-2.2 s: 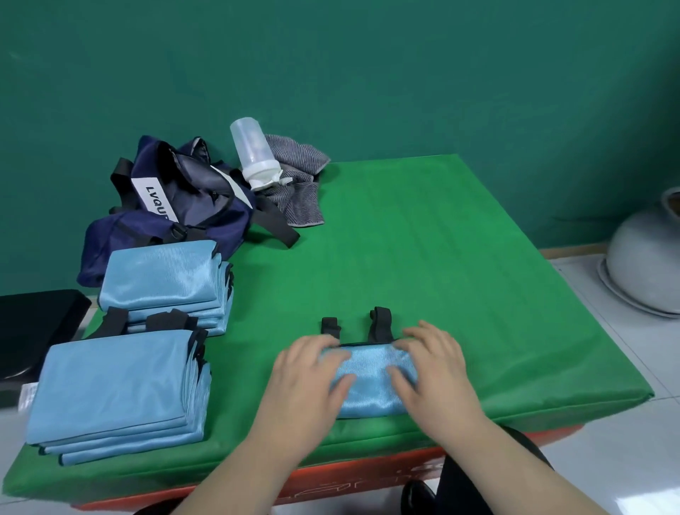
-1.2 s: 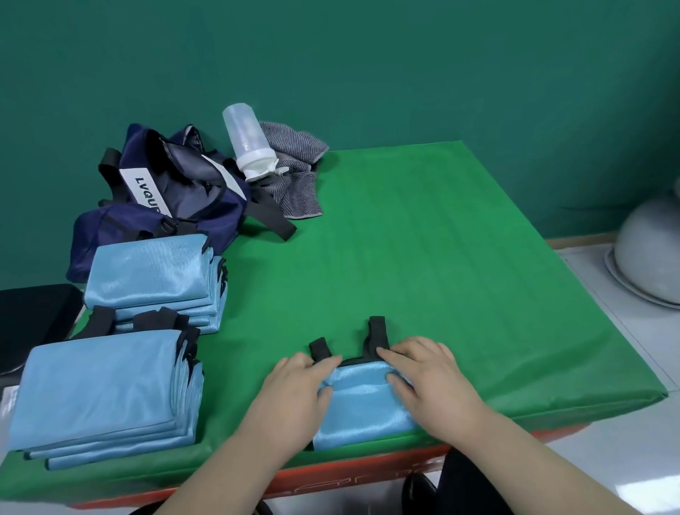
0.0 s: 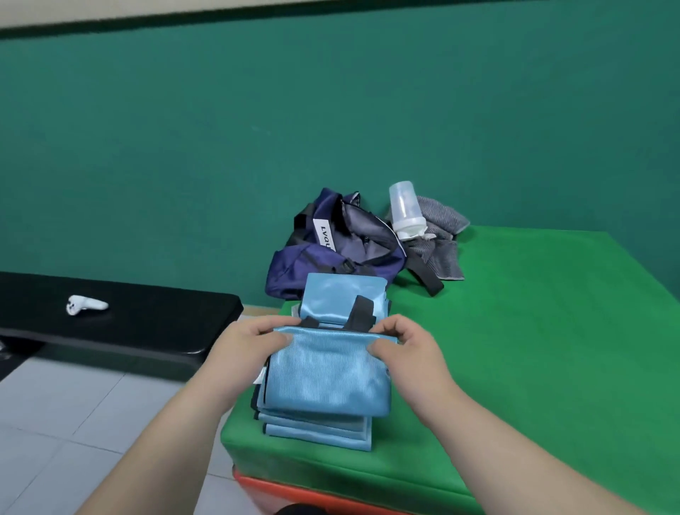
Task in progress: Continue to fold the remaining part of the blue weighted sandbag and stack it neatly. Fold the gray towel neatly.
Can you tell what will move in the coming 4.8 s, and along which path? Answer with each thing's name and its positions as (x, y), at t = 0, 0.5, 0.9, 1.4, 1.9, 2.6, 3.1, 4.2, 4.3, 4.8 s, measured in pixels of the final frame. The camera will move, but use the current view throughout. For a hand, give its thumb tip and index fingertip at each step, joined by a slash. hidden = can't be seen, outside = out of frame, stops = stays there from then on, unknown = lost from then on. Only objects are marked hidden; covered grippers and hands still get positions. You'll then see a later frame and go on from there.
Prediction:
folded blue sandbag: (327, 370) (323, 376) (322, 375) (324, 375) (324, 370) (308, 366) stops
gray towel with plaid band: (439, 238) (439, 238) (439, 238) (439, 238) (439, 238) (439, 238) (439, 238) (538, 293) (553, 304) (586, 360)
left hand: (292, 335)/(299, 319) (307, 368)/(313, 343) (312, 363)/(310, 322) (316, 363)/(302, 322) (310, 353)/(290, 313) (430, 309)/(420, 266) (454, 301)/(447, 271) (553, 370)/(542, 318) (570, 384)/(566, 322) (603, 434)/(592, 421)
right hand: (368, 348)/(371, 340) (333, 370)/(337, 345) (331, 376)/(340, 332) (335, 377)/(341, 334) (348, 365)/(356, 321) (451, 306)/(453, 275) (451, 289)/(450, 266) (610, 370)/(601, 364) (633, 381)/(620, 375) outside

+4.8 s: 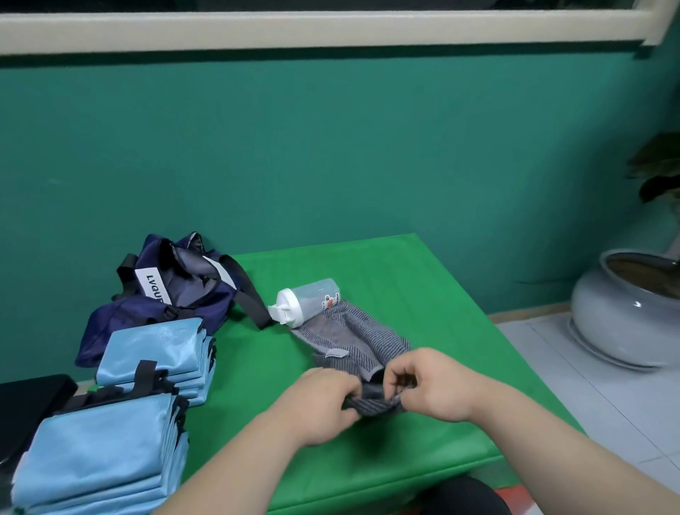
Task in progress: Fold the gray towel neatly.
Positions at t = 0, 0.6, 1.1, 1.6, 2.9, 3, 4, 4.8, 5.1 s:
gray towel with plaid band: (353, 350) (339, 378) (326, 365) (334, 361) (375, 369) (377, 370) (366, 319) (400, 166) (388, 356)
clear water bottle with white lid: (306, 303) (306, 303) (286, 292) (266, 282) stops
left hand: (359, 410)/(353, 401) (288, 400)/(292, 395) (290, 387)/(291, 384) (295, 382)/(294, 377) (362, 335)/(347, 336) (384, 339)/(354, 332) (276, 257)/(274, 261) (218, 32)/(226, 33) (243, 335)/(246, 346)
right hand: (404, 400)/(388, 403) (320, 338)/(321, 313) (279, 304)/(278, 282) (288, 326)/(298, 321) (370, 277)/(369, 271) (372, 271)/(373, 267) (440, 237)/(438, 239) outside (590, 328)/(611, 334)

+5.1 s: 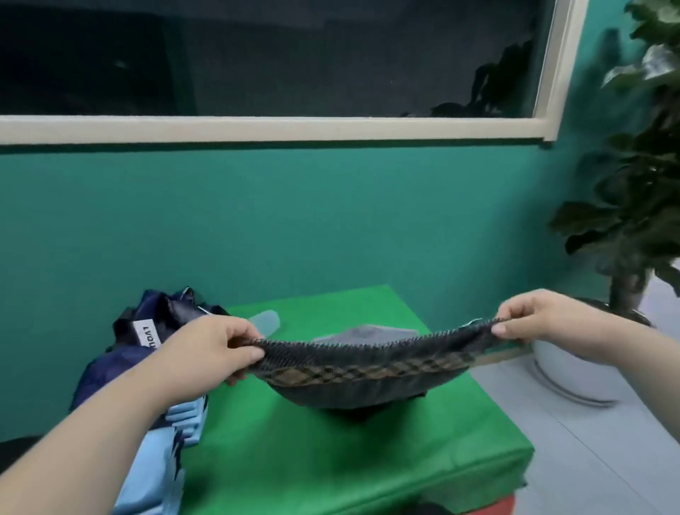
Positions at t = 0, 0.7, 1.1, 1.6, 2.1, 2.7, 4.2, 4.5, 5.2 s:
gray towel with plaid band: (361, 372) (362, 386) (361, 375) (359, 360) (357, 295) (362, 419) (342, 400) (326, 414) (328, 430)
left hand: (256, 353)/(259, 359) (292, 335)/(294, 342) (306, 356)/(306, 355) (309, 347)/(305, 343) (291, 261)/(290, 260) (276, 468)/(284, 462) (276, 412)/(282, 408) (281, 462)/(271, 438) outside/(305, 509)
right hand: (491, 337)/(505, 341) (421, 336)/(432, 346) (400, 344)/(404, 346) (409, 342)/(414, 339) (423, 257)/(429, 254) (467, 446)/(459, 436) (370, 395)/(374, 390) (348, 400)/(337, 394) outside

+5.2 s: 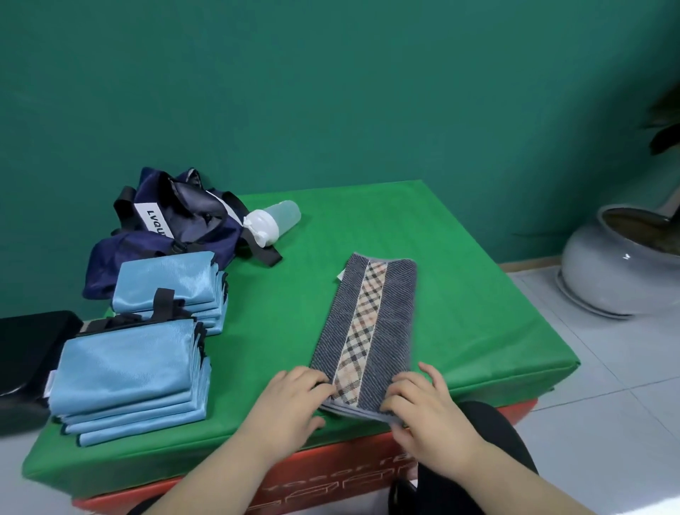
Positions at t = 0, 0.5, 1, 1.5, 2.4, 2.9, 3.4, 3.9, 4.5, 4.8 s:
gray towel with plaid band: (367, 334) (361, 340) (364, 330) (360, 321) (370, 302) (416, 254) (415, 242) (427, 229) stops
purple backpack: (168, 228) (168, 228) (168, 228) (168, 228) (168, 228) (168, 228) (168, 228) (168, 228) (176, 234) (176, 243)
left hand: (325, 446)/(335, 400) (323, 411)/(334, 397) (328, 306)/(334, 295) (329, 279)/(324, 271) (368, 294)/(357, 265) (417, 242)/(403, 222) (403, 240)/(391, 223) (280, 208)/(273, 188) (212, 225)/(202, 207) (202, 238)/(195, 242)
right hand: (392, 425)/(385, 415) (409, 401)/(404, 396) (405, 299)/(404, 297) (381, 275)/(400, 258) (378, 284)/(381, 259) (424, 233)/(429, 219) (422, 215)/(425, 206) (303, 222)/(297, 193) (230, 193)/(202, 192) (220, 202)/(214, 199)

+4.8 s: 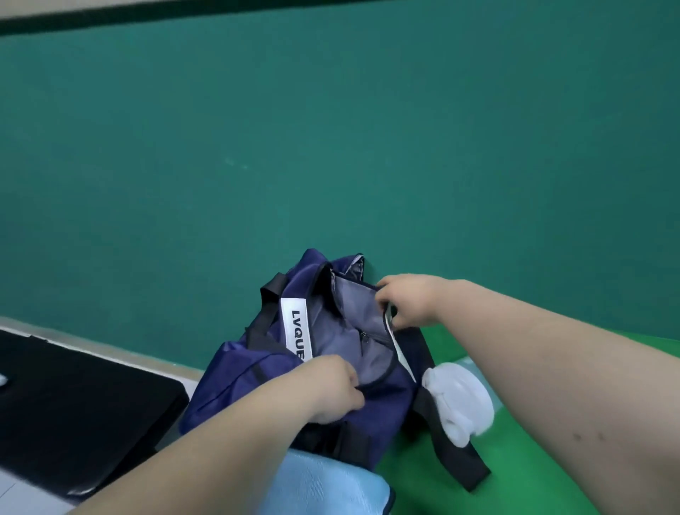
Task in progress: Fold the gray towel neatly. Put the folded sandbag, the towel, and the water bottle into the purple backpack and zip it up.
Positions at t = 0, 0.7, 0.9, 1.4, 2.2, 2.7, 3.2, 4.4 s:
purple backpack: (313, 356) (327, 334) (345, 306) (469, 268) outside outside outside outside
left hand: (359, 395)/(346, 400) (314, 254)/(311, 262) (321, 210)/(317, 218) (446, 135)/(441, 140) unknown
right hand: (394, 325)/(385, 315) (428, 214)/(433, 206) (458, 185)/(463, 178) outside unknown

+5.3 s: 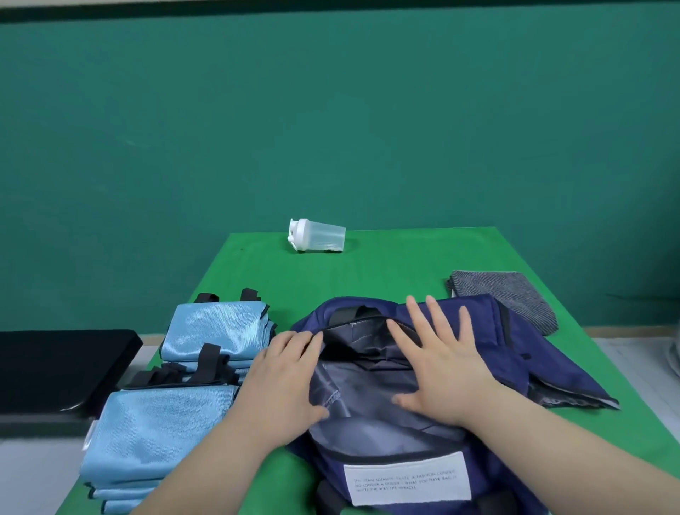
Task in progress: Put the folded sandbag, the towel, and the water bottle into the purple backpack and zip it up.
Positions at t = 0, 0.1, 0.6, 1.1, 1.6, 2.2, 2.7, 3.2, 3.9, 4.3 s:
folded blue sandbag: (157, 432) (157, 432) (157, 432) (157, 432) (157, 432) (157, 432) (161, 430) (162, 439) (152, 476) (149, 493)
stack of folded blue sandbags: (127, 493) (127, 493) (127, 493) (127, 493) (127, 493) (127, 493) (149, 489) (151, 494) outside outside
purple backpack: (409, 398) (408, 398) (415, 386) (420, 402) (421, 402) (442, 387) stops
left hand: (333, 413)/(321, 332) (336, 419)/(323, 325) (346, 388)/(327, 304) (383, 441)/(332, 343) (378, 470)/(343, 370) (125, 462)/(137, 417) (125, 438)/(133, 409) (120, 445)/(132, 416) (102, 497)/(117, 459) outside/(111, 477)
right hand: (393, 409)/(398, 333) (399, 395)/(402, 320) (400, 317)/(400, 257) (395, 366)/(388, 303) (399, 390)/(380, 338) (200, 459)/(196, 419) (202, 436)/(192, 418) (204, 440)/(201, 418) (197, 475)/(192, 445) (200, 493)/(189, 460)

